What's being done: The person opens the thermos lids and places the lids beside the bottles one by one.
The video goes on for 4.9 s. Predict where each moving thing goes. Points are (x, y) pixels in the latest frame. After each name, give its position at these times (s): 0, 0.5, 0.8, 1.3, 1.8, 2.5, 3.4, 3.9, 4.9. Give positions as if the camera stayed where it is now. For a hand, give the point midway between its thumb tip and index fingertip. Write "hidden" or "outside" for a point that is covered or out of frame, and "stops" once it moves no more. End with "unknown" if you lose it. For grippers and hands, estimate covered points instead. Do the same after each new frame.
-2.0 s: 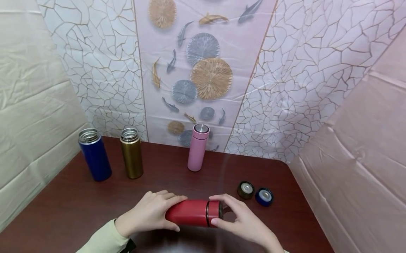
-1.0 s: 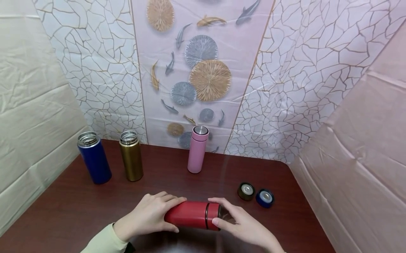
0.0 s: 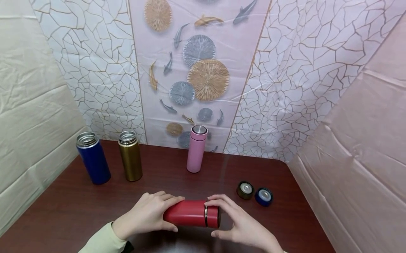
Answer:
right hand: (212, 216) (214, 203) (214, 207) (215, 210) (215, 203) (213, 210) (212, 214) (212, 216) (218, 211)

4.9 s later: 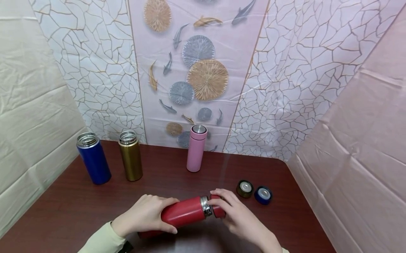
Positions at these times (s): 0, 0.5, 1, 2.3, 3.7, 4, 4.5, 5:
red thermos bottle: (178, 214) (176, 211) (175, 211) (172, 211) (169, 205) (166, 199) (158, 184) (150, 175)
red thermos lid: (218, 208) (230, 201) (253, 187) (284, 193) stops
left hand: (183, 215) (182, 211) (182, 211) (179, 211) (175, 205) (172, 199) (164, 185) (158, 174)
right hand: (218, 209) (230, 198) (252, 185) (286, 189) (287, 192) stops

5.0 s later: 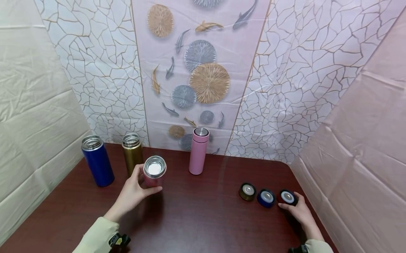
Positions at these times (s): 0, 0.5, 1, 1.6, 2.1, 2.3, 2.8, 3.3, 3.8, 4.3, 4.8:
red thermos bottle: (153, 177) (151, 175) (152, 174) (154, 169) stops
left hand: (161, 176) (158, 174) (158, 173) (159, 168) (159, 167) (158, 163) (159, 148) (189, 157) (200, 155) (202, 150) (205, 154)
right hand: (291, 196) (291, 196) (291, 197) (291, 197) (292, 196) (293, 194) (296, 178) (280, 175) (263, 184) (256, 187) (254, 187)

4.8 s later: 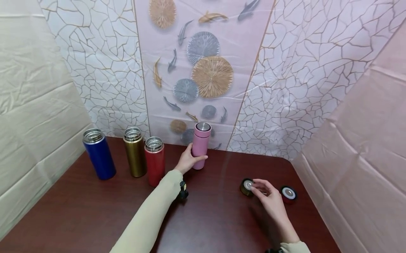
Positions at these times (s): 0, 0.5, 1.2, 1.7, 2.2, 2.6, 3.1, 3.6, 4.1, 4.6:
pink thermos bottle: (200, 150) (200, 161) (199, 173) (198, 176) (197, 184) (196, 192) (195, 199) (194, 204) (196, 216) (196, 219)
pink thermos lid: (203, 129) (204, 139) (204, 151) (211, 149) (215, 160) (217, 171) (218, 182) (222, 188) (228, 196) (228, 199)
left hand: (206, 149) (207, 159) (206, 171) (206, 174) (205, 182) (203, 192) (202, 199) (202, 205) (205, 218) (204, 223)
right hand: (255, 182) (254, 182) (252, 184) (253, 185) (252, 182) (239, 173) (227, 175) (218, 183) (223, 192) (223, 197)

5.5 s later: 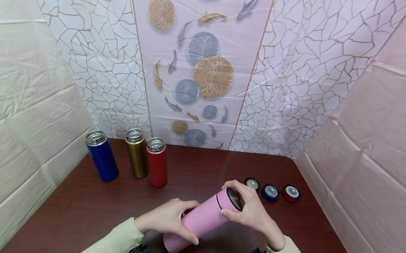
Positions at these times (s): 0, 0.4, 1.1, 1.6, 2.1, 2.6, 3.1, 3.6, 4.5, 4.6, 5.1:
pink thermos bottle: (196, 223) (194, 226) (188, 230) (187, 216) (187, 215) (185, 216) stops
pink thermos lid: (230, 200) (228, 204) (222, 214) (222, 205) (222, 205) (220, 208) (219, 209) (218, 209) (219, 211) stops
left hand: (205, 227) (203, 230) (196, 232) (195, 217) (194, 216) (192, 216) stops
right hand: (225, 198) (224, 203) (219, 215) (224, 197) (221, 202) (219, 205) (218, 207) (218, 209) (219, 207) (219, 207) (219, 211)

